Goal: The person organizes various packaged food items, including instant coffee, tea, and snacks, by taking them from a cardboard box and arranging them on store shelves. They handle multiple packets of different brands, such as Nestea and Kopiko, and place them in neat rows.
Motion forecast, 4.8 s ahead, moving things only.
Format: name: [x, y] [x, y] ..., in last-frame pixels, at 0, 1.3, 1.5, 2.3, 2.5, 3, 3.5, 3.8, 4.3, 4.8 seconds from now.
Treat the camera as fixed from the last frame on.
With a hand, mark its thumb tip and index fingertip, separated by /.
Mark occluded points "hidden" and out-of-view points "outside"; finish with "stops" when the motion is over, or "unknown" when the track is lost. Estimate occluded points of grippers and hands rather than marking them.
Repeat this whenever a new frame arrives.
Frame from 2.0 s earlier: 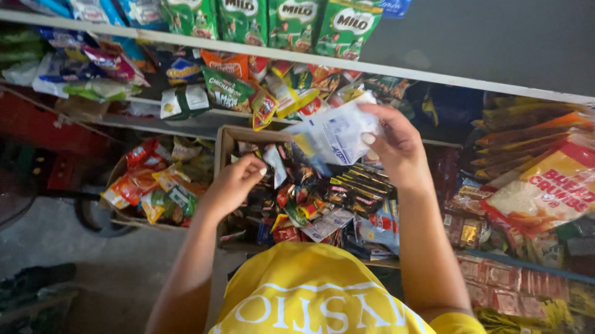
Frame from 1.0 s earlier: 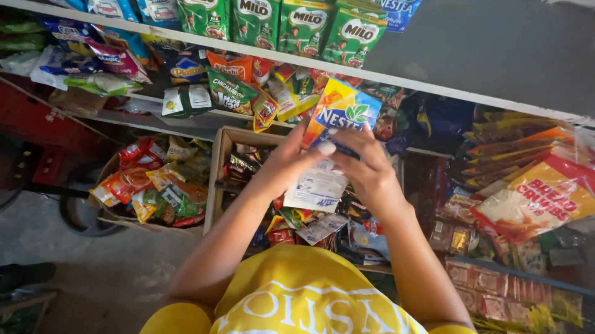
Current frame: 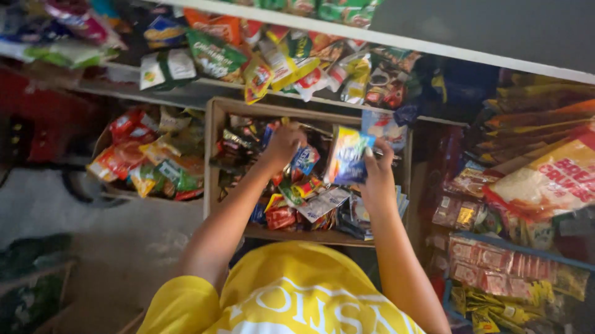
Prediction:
Nestea lemon tea sachets: [350, 156] [388, 148] [396, 148] [408, 114] [448, 29] outside outside outside outside outside
left hand: [298, 141]/[301, 142] [338, 138]/[340, 118] [348, 159]/[338, 122] [388, 121]/[385, 81] [419, 44]/[418, 1] outside outside outside [355, 101]/[360, 98] [309, 219]/[311, 217]
right hand: [366, 153]/[370, 143] [409, 148]/[410, 128] [412, 136]/[416, 114] [407, 117]/[443, 82] [419, 61]/outside outside outside outside [440, 74]/[451, 51] [343, 208]/[343, 213]

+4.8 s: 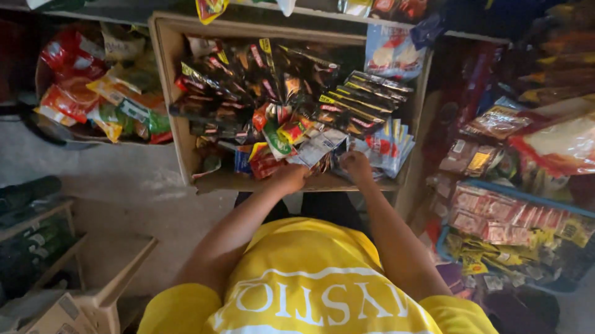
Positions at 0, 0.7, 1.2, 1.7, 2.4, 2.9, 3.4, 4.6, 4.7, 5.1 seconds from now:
Nestea lemon tea sachets: [318, 148] [312, 147] [309, 149] [344, 107] [352, 74] [389, 16] outside hidden hidden hidden
left hand: [303, 178]/[306, 175] [288, 162]/[292, 152] [276, 161]/[280, 150] [288, 138]/[275, 97] [302, 46]/[315, 39] [349, 34]/outside outside [295, 140]/[301, 140] [290, 150]/[296, 148] [285, 146]/[288, 141]
right hand: [344, 160]/[343, 165] [317, 155]/[314, 143] [302, 155]/[304, 151] [365, 101]/[368, 93] [425, 48]/[408, 48] outside outside [324, 111]/[324, 106] [312, 129]/[308, 126] [319, 137]/[314, 124]

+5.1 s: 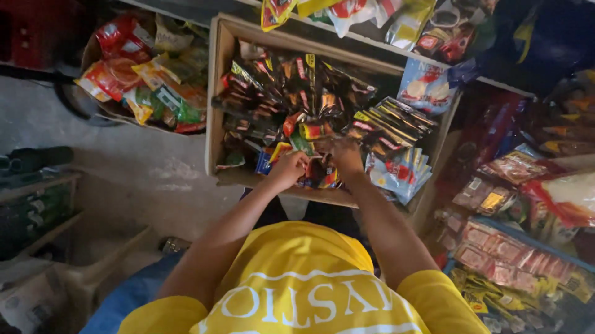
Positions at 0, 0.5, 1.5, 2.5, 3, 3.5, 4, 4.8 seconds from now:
Nestea lemon tea sachet strip: hidden [340, 141] [379, 219] [394, 151] [389, 155] [486, 110] outside outside
left hand: [303, 168]/[307, 163] [311, 147]/[307, 91] [357, 186]/[353, 76] [344, 146]/[345, 47] [330, 67]/[360, 36] [347, 109]/[357, 61] outside outside
right hand: [335, 162]/[332, 148] [376, 140]/[368, 130] [503, 153]/[539, 154] [426, 114]/[463, 63] [436, 140]/[467, 94] [568, 134]/outside outside outside

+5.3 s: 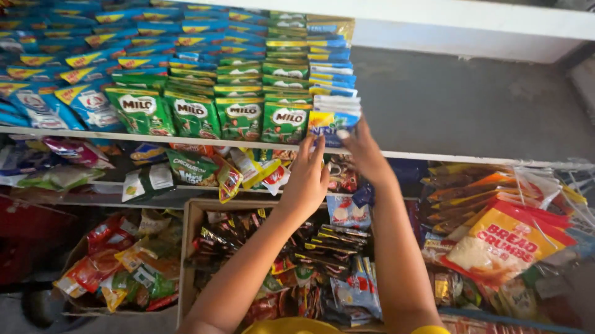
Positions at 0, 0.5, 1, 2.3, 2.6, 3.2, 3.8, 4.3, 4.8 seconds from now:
Nestea lemon tea sachet strip: [334, 122] [322, 135] stops
black Kopiko coffee sachet strip: [232, 232] [232, 232] [232, 232] [262, 228] [268, 233] [289, 219] [338, 208] [314, 212] [316, 212]
left hand: [328, 168]/[322, 137] [322, 177]/[315, 143] [221, 270]/[214, 254] [194, 247]/[229, 219] [246, 241]/[247, 221] [246, 245]/[226, 197] [260, 212]/[266, 204] [270, 224]/[273, 195] [252, 260]/[239, 200]
right hand: [342, 132]/[355, 104] [388, 116]/[371, 101] [314, 275]/[312, 244] [312, 222]/[305, 219] [307, 234]/[302, 207] [324, 211]/[325, 197] [395, 204]/[397, 203] [343, 196]/[344, 185] [336, 217]/[352, 191]

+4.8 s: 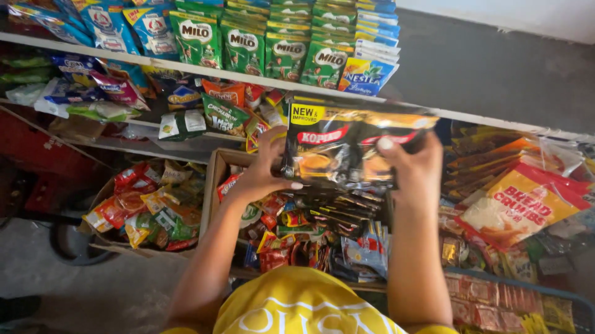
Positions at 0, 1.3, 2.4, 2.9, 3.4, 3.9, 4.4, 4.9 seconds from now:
black Kopiko coffee sachet strip: [353, 147] [348, 172] [354, 179] [344, 182] [375, 167] [354, 177] [471, 109] [495, 63]
left hand: [295, 178]/[287, 126] [293, 165]/[308, 123] [280, 140]/[285, 128] [284, 152]/[311, 129] [293, 146]/[295, 140] [301, 128]/[327, 130] [428, 111]/[420, 60] [464, 85]/[456, 23]
right hand: [379, 140]/[395, 120] [367, 165]/[377, 147] [385, 184]/[390, 148] [366, 187]/[377, 147] [427, 165]/[427, 132] [386, 171]/[397, 140] [483, 124]/[495, 106] [496, 90]/[561, 51]

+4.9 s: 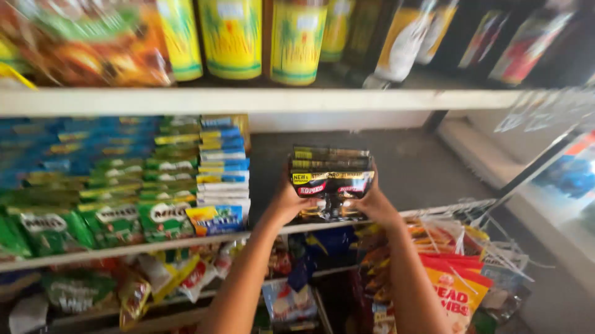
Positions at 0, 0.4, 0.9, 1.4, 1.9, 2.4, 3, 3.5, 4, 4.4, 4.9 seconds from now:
black Kopiko coffee sachet strip: [331, 184] [317, 164] [289, 132] [286, 134] [281, 143] stops
black Kopiko coffee sachet strip: [283, 316] [283, 316] [283, 316] [283, 316] [283, 316] [283, 316] [283, 316] outside [252, 308] [228, 320] [230, 300]
left hand: [323, 200]/[295, 153] [302, 189]/[278, 149] [299, 167]/[267, 137] [283, 161]/[270, 137] [310, 178]/[300, 168] [224, 316]/[220, 308] outside outside/[230, 317] [196, 310]/[200, 294] [165, 301]/[172, 289] [180, 314]/[186, 276]
right hand: [350, 197]/[382, 155] [329, 180]/[347, 145] [300, 143]/[313, 113] [295, 140]/[294, 124] [330, 147]/[343, 131] [325, 318]/[320, 300] outside [297, 314]/[294, 312] [301, 295]/[288, 281] [269, 333]/[269, 303] [259, 231]/[264, 216]

